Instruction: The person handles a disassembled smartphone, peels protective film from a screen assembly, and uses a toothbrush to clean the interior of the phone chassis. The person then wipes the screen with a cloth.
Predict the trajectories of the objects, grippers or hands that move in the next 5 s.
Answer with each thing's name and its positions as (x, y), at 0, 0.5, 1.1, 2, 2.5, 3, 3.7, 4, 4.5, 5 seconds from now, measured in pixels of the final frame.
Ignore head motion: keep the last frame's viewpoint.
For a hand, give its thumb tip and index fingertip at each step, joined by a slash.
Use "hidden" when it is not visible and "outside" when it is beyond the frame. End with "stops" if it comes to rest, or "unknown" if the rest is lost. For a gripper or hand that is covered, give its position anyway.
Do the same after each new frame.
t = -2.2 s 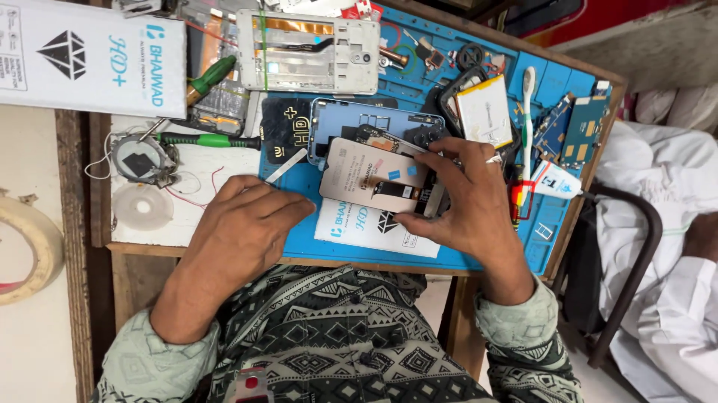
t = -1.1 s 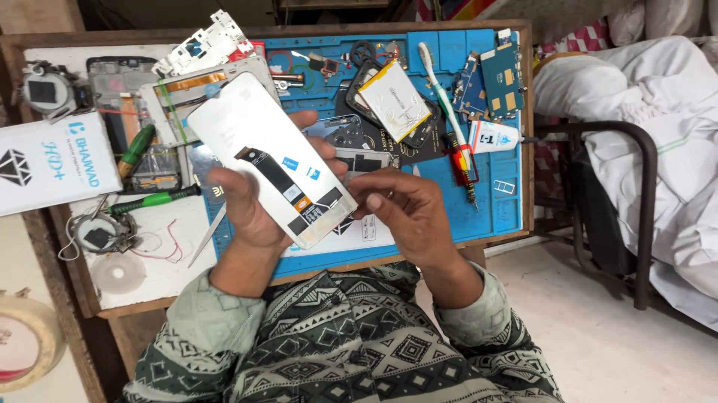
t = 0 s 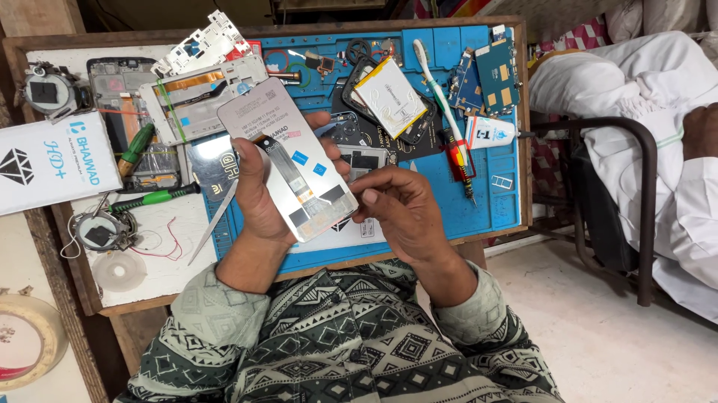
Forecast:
phone screen assembly with flex cable: (287, 159) (281, 157) (273, 158) (272, 159) (272, 157) (272, 204) (326, 233) (348, 252) (354, 259) (354, 260)
left hand: (231, 146)/(321, 122) (236, 156)/(316, 121) (282, 188)/(315, 121) (254, 165)/(311, 117) (274, 169)/(312, 117) (341, 243)/(308, 149) (256, 349)/(300, 218) (344, 242)/(343, 211) (347, 234)/(344, 215) (345, 232)/(346, 215)
right hand: (367, 196)/(358, 188) (363, 200)/(361, 191) (367, 191)/(364, 183) (352, 203)/(349, 183) (344, 208)/(343, 193) (352, 203)/(346, 175) (381, 183)/(374, 170) (368, 209)/(360, 198) (362, 220)/(354, 215) (363, 224)/(356, 214)

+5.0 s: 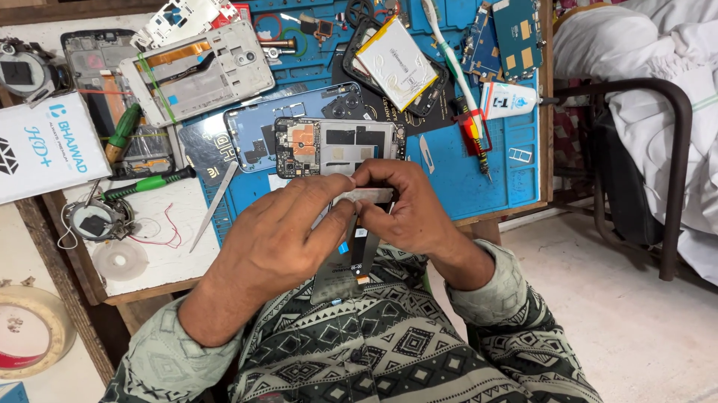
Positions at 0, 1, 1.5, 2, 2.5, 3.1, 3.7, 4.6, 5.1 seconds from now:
phone screen assembly with flex cable: (353, 249) (353, 250) (350, 249) (348, 247) (349, 246) (348, 244) (345, 243) stops
left hand: (342, 220)/(342, 202) (346, 225)/(344, 207) (338, 225)/(337, 205) (336, 219)/(337, 205) (329, 212)/(333, 191) (331, 215)/(333, 202) (329, 210)/(328, 197) (324, 212)/(322, 192) (325, 213)/(319, 185)
right hand: (364, 207)/(356, 197) (361, 210)/(357, 203) (359, 210)/(352, 203) (354, 211)/(348, 205) (354, 205)/(347, 201) (350, 217)/(351, 205) (342, 221)/(347, 179) (341, 212)/(352, 195) (343, 220)/(363, 185)

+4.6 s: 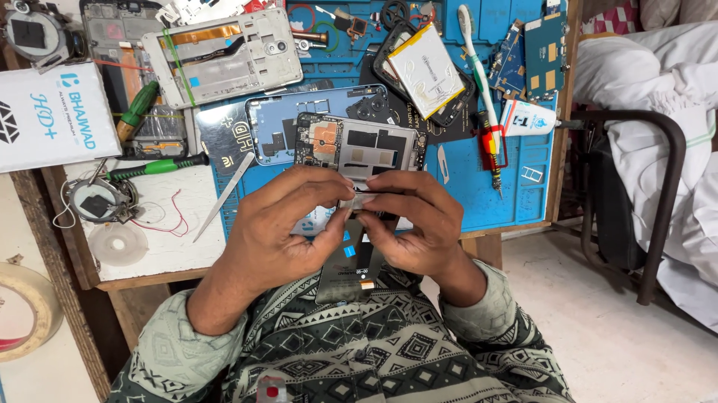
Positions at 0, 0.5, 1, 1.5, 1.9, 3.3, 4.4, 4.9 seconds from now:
left hand: (344, 214)/(346, 194) (344, 215)/(343, 186) (342, 215)/(344, 175) (346, 210)/(349, 190) (346, 217)/(344, 210) stops
right hand: (358, 214)/(373, 199) (360, 223)/(385, 190) (358, 217)/(363, 207) (353, 215)/(361, 207) (354, 207)/(358, 208) (361, 208)/(367, 207) stops

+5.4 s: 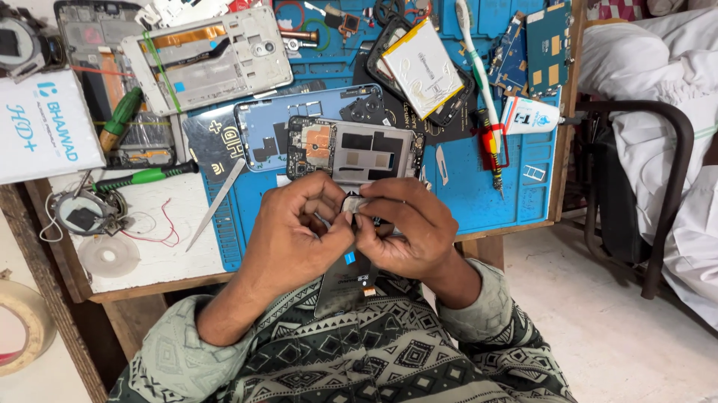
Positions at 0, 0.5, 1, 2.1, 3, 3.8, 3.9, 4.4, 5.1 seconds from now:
left hand: (349, 219)/(341, 216) (353, 222)/(342, 218) (359, 223)/(346, 220) (358, 222)/(344, 219) (353, 223)/(347, 207) (346, 210)/(352, 184) (346, 212)/(351, 186) (346, 219)/(351, 189) (346, 199)/(349, 191)
right hand: (354, 214)/(368, 208) (354, 216)/(369, 212) (352, 216)/(371, 212) (354, 214)/(370, 209) (366, 211)/(369, 204) (381, 215)/(372, 213) (381, 218)/(372, 215) (382, 218)/(381, 209) (382, 205)/(373, 186)

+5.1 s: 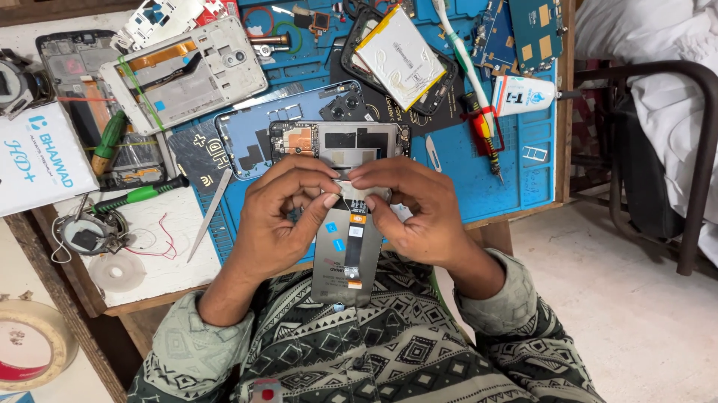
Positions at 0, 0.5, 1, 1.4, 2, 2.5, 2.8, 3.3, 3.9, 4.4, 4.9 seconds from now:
phone screen assembly with flex cable: (349, 243) (348, 243) (348, 222) (339, 176) (253, 166) (242, 158) (237, 153) (234, 151) (301, 176) (317, 225) (312, 222)
black and silver phone chassis: (339, 148) (339, 148) (339, 148) (339, 148) (339, 148) (339, 148) (339, 148) (339, 148) (339, 148) (339, 148) (319, 154)
left hand: (333, 197)/(336, 188) (333, 202)/(335, 185) (333, 218)/(336, 195) (241, 219)/(266, 106) (202, 199)/(232, 88) (184, 156)/(230, 77) (164, 140)/(228, 69) (171, 135)/(226, 61) (342, 200)/(307, 118) (177, 206)/(153, 156) (283, 199)/(281, 136)
right hand: (371, 199)/(359, 181) (377, 197)/(361, 180) (393, 177)/(396, 139) (409, 162)/(412, 117) (363, 182)/(340, 176) (329, 202)/(322, 177) (329, 184)/(315, 177) (299, 212)/(306, 176) (350, 237)/(354, 153) (359, 255)/(353, 194) (351, 246)/(350, 185)

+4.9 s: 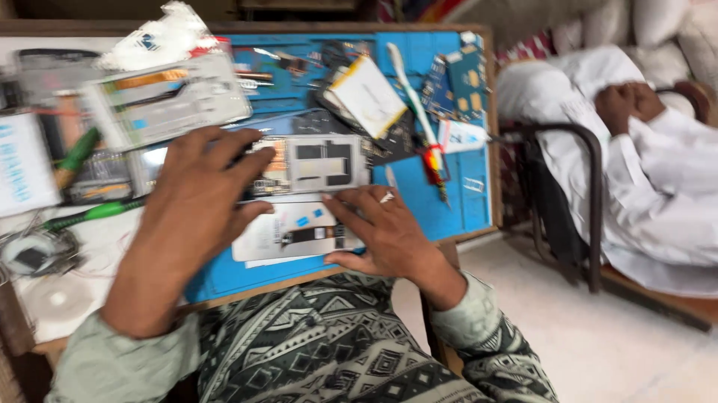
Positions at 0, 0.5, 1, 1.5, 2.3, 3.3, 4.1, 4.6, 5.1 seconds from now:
phone screen assembly with flex cable: (294, 231) (312, 237) stops
black and silver phone chassis: (307, 165) (319, 173) (330, 153) (352, 135) (347, 158) (179, 74) (141, 90) (171, 110) (187, 185)
small metal scalpel blade: (390, 177) (390, 177) (391, 187) (401, 190) (420, 195) (371, 140) (297, 154) (294, 148) (305, 143)
left hand: (267, 209)/(271, 150) (272, 217)/(271, 159) (301, 164)/(276, 117) (314, 59)/(296, 91) (334, 96)/(318, 105) (76, 100)/(234, 46) (44, 120)/(167, 47) (74, 131)/(198, 60) (142, 240)/(162, 90)
right hand: (328, 257)/(329, 198) (402, 196)/(406, 177) (397, 198)/(405, 185) (401, 200)/(406, 191) (421, 190)/(420, 179) (383, 148)/(370, 138) (298, 157)/(305, 150) (302, 150)/(305, 144) (314, 146)/(312, 136)

